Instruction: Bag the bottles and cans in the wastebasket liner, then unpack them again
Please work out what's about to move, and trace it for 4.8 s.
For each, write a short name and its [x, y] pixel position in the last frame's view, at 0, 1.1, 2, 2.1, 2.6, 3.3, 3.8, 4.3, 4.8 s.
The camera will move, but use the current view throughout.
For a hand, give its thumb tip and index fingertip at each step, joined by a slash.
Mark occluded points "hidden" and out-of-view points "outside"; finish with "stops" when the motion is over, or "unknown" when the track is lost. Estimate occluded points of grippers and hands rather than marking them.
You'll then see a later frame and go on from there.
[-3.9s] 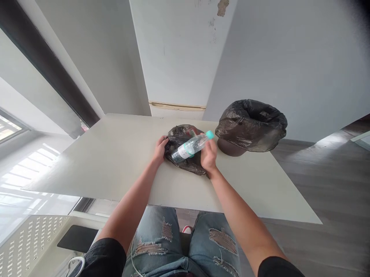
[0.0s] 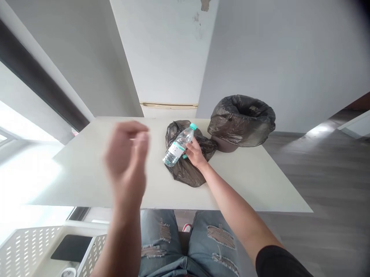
clear bottle with teal cap: [179, 146] [120, 128] [118, 130] stops
clear bottle with teal cap: hidden [182, 154] [182, 154] [179, 153] [195, 147] [173, 154] [76, 125] [91, 140] [103, 146]
left hand: [144, 138]/[145, 131] [128, 139]/[117, 133] [176, 152]/[178, 145] [173, 151]/[176, 144] [166, 149]/[171, 140] [165, 157]/[177, 150] [91, 140]/[98, 128] [110, 144]/[89, 143] [122, 152]/[102, 151]
right hand: [186, 143]/[185, 134] [189, 142]/[180, 143] [185, 152]/[177, 151] [181, 154]/[175, 151] [216, 135]/[211, 135] [191, 141]/[187, 137] [182, 146]/[179, 147] [182, 146]/[179, 148] [181, 147]/[182, 153]

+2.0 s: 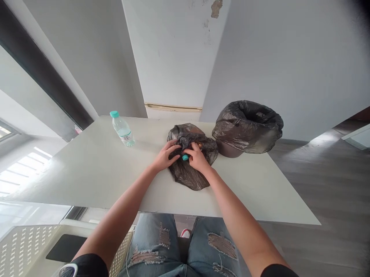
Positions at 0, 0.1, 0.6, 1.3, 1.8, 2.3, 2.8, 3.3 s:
clear bottle with teal cap: [186, 156] [183, 156] [200, 150] [178, 156] [82, 123] [96, 138] [107, 145] [106, 144]
left hand: [179, 155]/[182, 147] [176, 153]/[180, 147] [169, 150]/[175, 142] [170, 159]/[181, 152] [96, 138]/[103, 126] [113, 143]/[93, 141] [125, 152]/[106, 150] [132, 144]/[130, 143]
right hand: [189, 154]/[181, 153] [184, 156]/[178, 154] [221, 140]/[216, 139] [195, 144]/[191, 140] [186, 149]/[183, 150] [186, 149]/[183, 150] [185, 150]/[186, 156] [183, 151]/[186, 160]

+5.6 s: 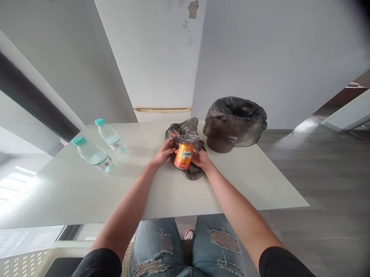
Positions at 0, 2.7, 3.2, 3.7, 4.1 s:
loose black plastic bag: [187, 140] hidden [191, 149] stops
orange soda can: [184, 155] [140, 140] stops
left hand: [177, 150]/[178, 141] [149, 135]/[130, 130] [176, 147]/[178, 147] [177, 149]/[178, 144] [175, 151]/[179, 140]

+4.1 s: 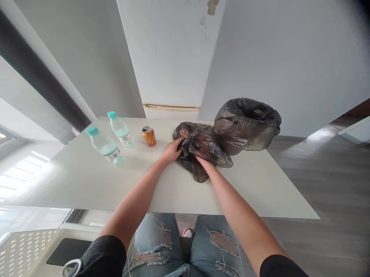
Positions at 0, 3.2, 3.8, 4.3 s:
loose black plastic bag: [199, 148] [197, 149] [197, 155] [197, 160]
orange soda can: hidden [194, 168] [144, 153] [141, 152]
left hand: [181, 148]/[186, 138] [176, 143]/[176, 134] unknown
right hand: [191, 145]/[192, 139] [191, 150]/[180, 151] [136, 152]/[145, 135] [134, 159]/[143, 140]

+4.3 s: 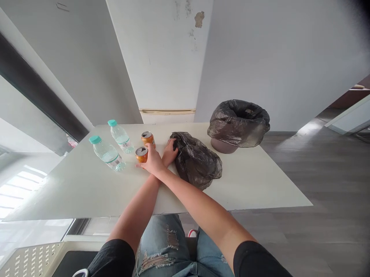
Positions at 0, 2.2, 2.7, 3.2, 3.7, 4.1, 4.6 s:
loose black plastic bag: [197, 160] outside [196, 216] [215, 172] [215, 181] [205, 178] [201, 178]
left hand: [176, 148]/[178, 139] [161, 185]/[158, 183] [199, 216]/[165, 180] [167, 176]/[172, 173] [230, 188]/[224, 167] [249, 190]/[236, 164] [245, 188]/[231, 168]

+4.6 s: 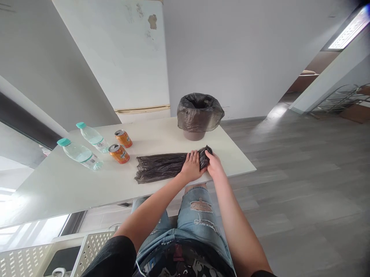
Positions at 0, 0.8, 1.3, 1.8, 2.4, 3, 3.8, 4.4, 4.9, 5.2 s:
loose black plastic bag: [173, 165] [175, 163] [161, 166] [151, 168] [154, 168] [154, 168] [152, 169] [154, 171] [156, 175] [157, 179]
left hand: [208, 167]/[198, 153] [159, 171]/[154, 158] [154, 167]/[151, 156] [134, 163]/[136, 153] [155, 172]/[153, 160] [160, 172]/[158, 161] [155, 172]/[155, 162] [141, 198]/[144, 195] [138, 200]/[144, 188] [131, 202]/[144, 197]
right hand: [206, 150]/[205, 149] [215, 152]/[211, 150] [171, 149]/[173, 140] [147, 172]/[147, 154] [157, 169]/[157, 158] [159, 170]/[158, 159] [160, 165]/[158, 155] [175, 191]/[172, 185] [178, 190]/[173, 188] [183, 187]/[175, 186]

